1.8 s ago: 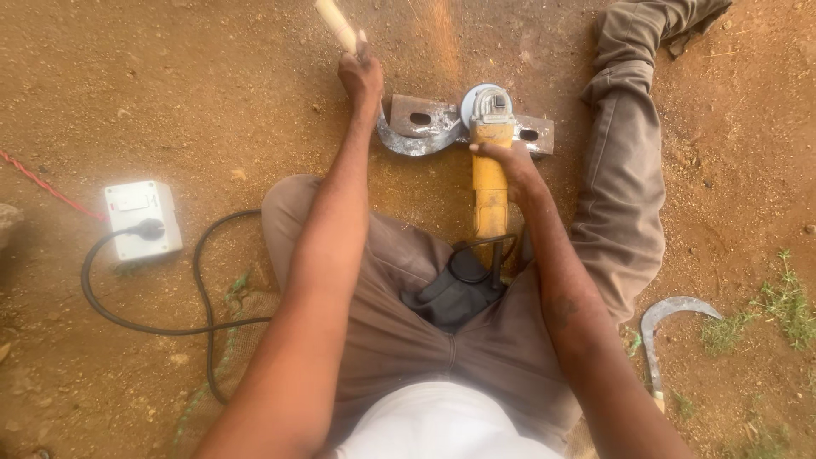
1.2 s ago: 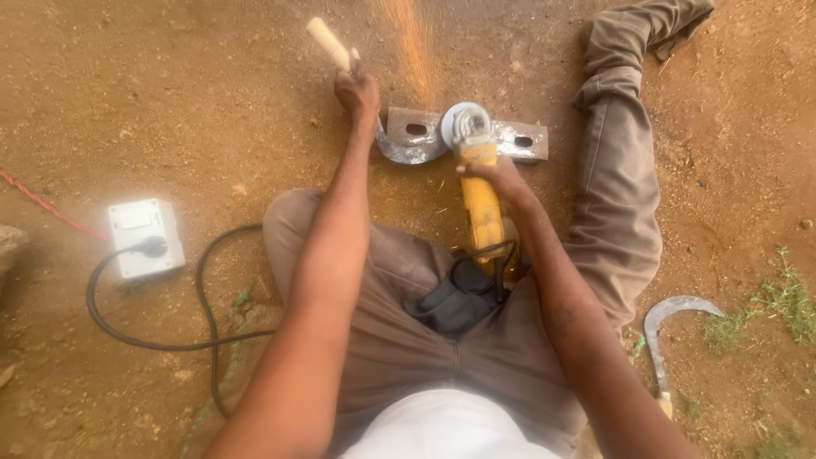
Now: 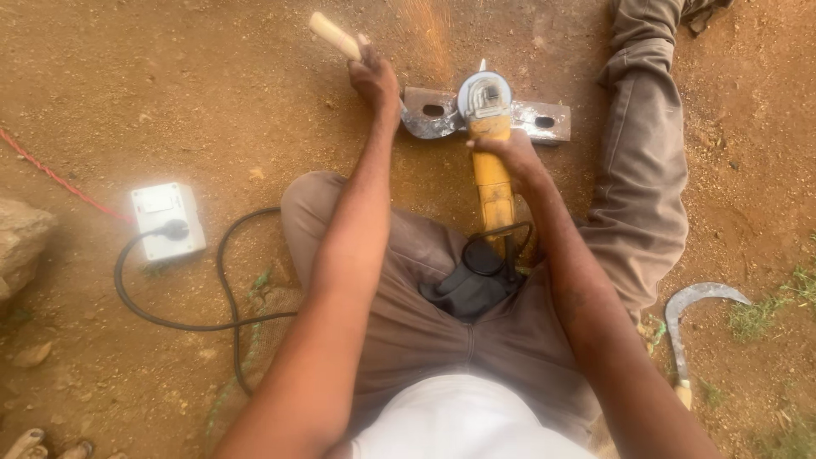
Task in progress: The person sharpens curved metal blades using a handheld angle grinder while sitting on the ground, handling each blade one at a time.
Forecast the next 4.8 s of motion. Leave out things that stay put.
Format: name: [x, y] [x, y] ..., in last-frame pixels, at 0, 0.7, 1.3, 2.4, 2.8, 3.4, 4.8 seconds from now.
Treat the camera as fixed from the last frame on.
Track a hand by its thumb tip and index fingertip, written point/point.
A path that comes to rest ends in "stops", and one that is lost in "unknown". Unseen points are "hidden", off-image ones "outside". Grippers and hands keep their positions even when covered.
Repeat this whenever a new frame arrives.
yellow angle grinder: [492, 166] [487, 169] [487, 163] [474, 172] [481, 165] [518, 161] [480, 163]
curved sickle with wooden handle: [403, 112] [406, 112] [407, 116] [412, 117] [415, 114] [394, 94] [384, 90]
left hand: [367, 50]/[365, 54] [368, 56]/[375, 62] [353, 62]/[368, 80] [368, 74]/[376, 86] [371, 69]/[378, 83] [340, 15]/[360, 41] [367, 8]/[365, 19]
right hand: [468, 149]/[473, 142] [466, 160]/[469, 154] [467, 147]/[470, 138] [454, 159]/[455, 147] [462, 153]/[466, 142] [506, 139]/[507, 131] [462, 144]/[463, 141]

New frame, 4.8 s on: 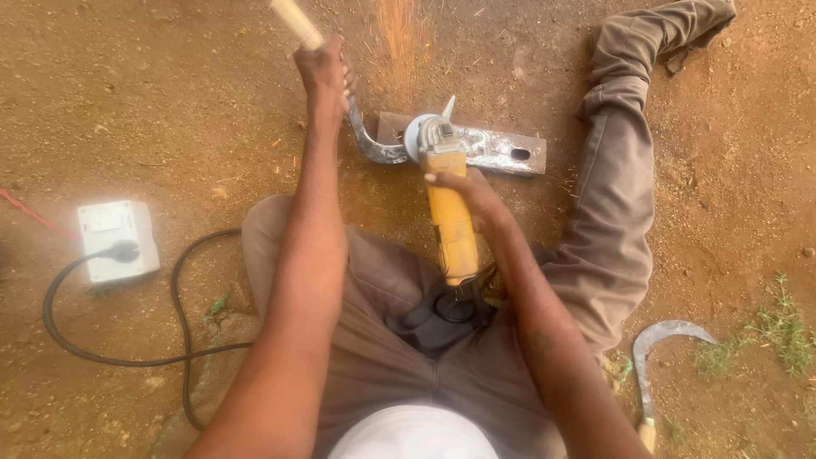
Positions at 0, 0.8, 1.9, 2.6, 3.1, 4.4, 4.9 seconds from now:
yellow angle grinder: [449, 201] [448, 198] [466, 190] [475, 182] [504, 181] [457, 225] [471, 215]
curved sickle with wooden handle: [356, 121] [356, 130] [368, 130] [374, 131] [376, 129] [400, 211] [390, 207]
left hand: [340, 41]/[338, 51] [352, 33]/[350, 53] [372, 35]/[371, 44] [379, 31]/[381, 41] [384, 32]/[383, 40] [415, 277]/[414, 273] [404, 273]/[407, 271]
right hand: [431, 182]/[434, 176] [433, 179]/[436, 173] [452, 166]/[458, 164] [460, 158]/[468, 156] [497, 151]/[497, 152] [441, 220]/[438, 215] [454, 202]/[458, 196]

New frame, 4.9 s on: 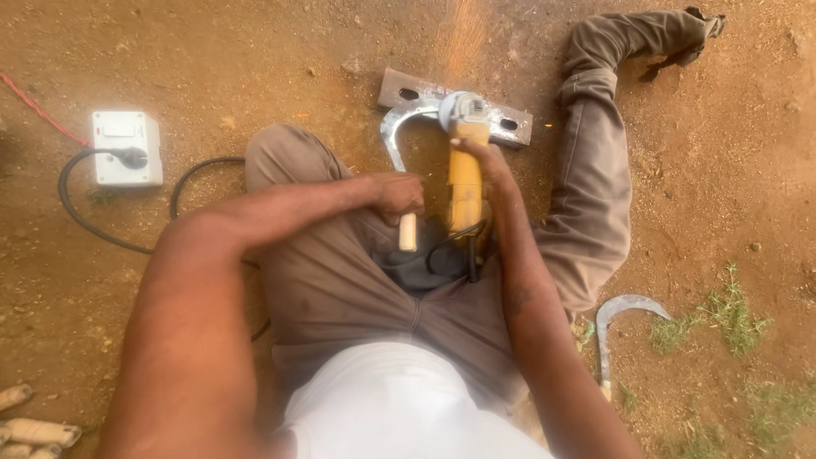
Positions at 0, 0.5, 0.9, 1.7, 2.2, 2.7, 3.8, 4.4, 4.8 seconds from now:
yellow angle grinder: [467, 166] [459, 167] [448, 162] [470, 161] [470, 160] [462, 158] [446, 153] [413, 152] [427, 149]
curved sickle with wooden handle: [393, 150] [393, 149] [392, 146] [391, 144] [394, 144] [391, 142] [361, 76] [361, 71] [360, 82]
left hand: [398, 217]/[402, 214] [402, 211]/[404, 211] [407, 209]/[411, 208] [408, 204]/[413, 203] [412, 201]/[408, 202] [407, 199]/[407, 200] outside/[362, 7] outside/[365, 9] [366, 4]/[364, 14]
right hand: [455, 149]/[456, 150] [449, 148]/[451, 148] [438, 145]/[438, 143] [464, 138]/[463, 139] [464, 137]/[466, 140] [453, 135]/[457, 136] [437, 124]/[434, 128] [410, 119]/[402, 132] [414, 122]/[411, 125]

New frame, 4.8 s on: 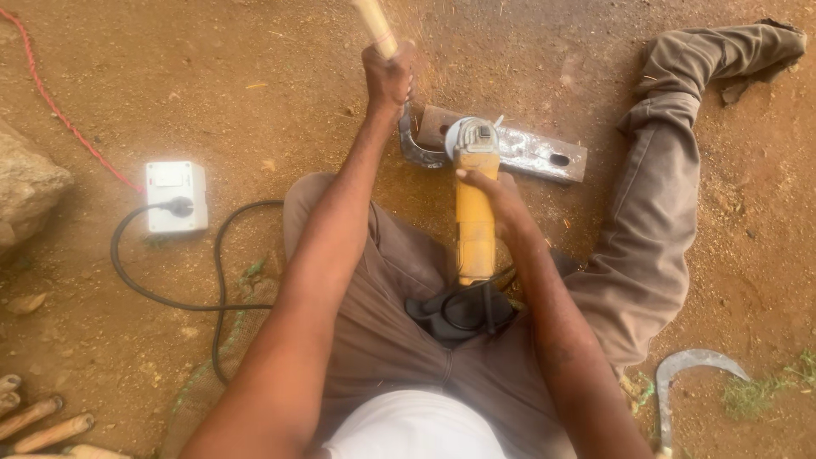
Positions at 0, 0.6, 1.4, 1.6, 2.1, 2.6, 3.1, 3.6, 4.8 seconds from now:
yellow angle grinder: [476, 201] [515, 185] [506, 189] [489, 195] [494, 197] [493, 201] [519, 178] [521, 175] [539, 201]
curved sickle with wooden handle: [405, 128] [408, 125] [411, 119] [412, 117] [413, 115] [410, 116] [420, 114] [424, 117] [421, 200]
left hand: [412, 47]/[409, 57] [418, 38]/[414, 52] [420, 26]/[419, 26] [424, 25]/[426, 36] [422, 24]/[421, 27] [425, 26]/[422, 30] [435, 20]/[434, 19] [448, 20]/[443, 27] [466, 260]/[449, 258]
right hand: [461, 176]/[459, 173] [500, 157]/[504, 159] [489, 164]/[493, 162] [476, 173]/[479, 168] [476, 172]/[479, 170] [478, 181]/[482, 173] [505, 154]/[510, 155] [510, 147]/[514, 149] [540, 175]/[540, 165]

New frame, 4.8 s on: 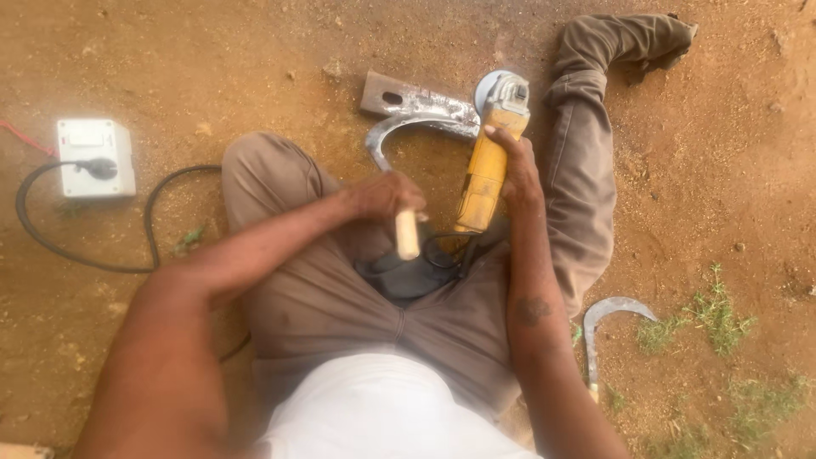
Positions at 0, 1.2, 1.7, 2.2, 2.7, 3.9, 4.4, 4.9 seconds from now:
yellow angle grinder: [491, 156] [469, 169] [442, 168] [458, 162] [501, 174] [432, 150] [457, 111] [503, 122]
curved sickle with wooden handle: [380, 159] [386, 161] [387, 162] [382, 161] [389, 161] [350, 87] [345, 99] [340, 95]
left hand: [426, 217]/[409, 216] [397, 220]/[402, 218] [397, 216]/[395, 217] [392, 219]/[396, 215] [425, 216]/[425, 214] [317, 10]/[318, 25] [320, 24]/[317, 34] [308, 7]/[310, 21]
right hand: [492, 128]/[490, 123] [462, 144]/[465, 143] [430, 155]/[429, 150] [444, 149]/[444, 146] [499, 145]/[494, 142] [417, 120]/[416, 119] [440, 84]/[441, 87] [502, 87]/[494, 86]

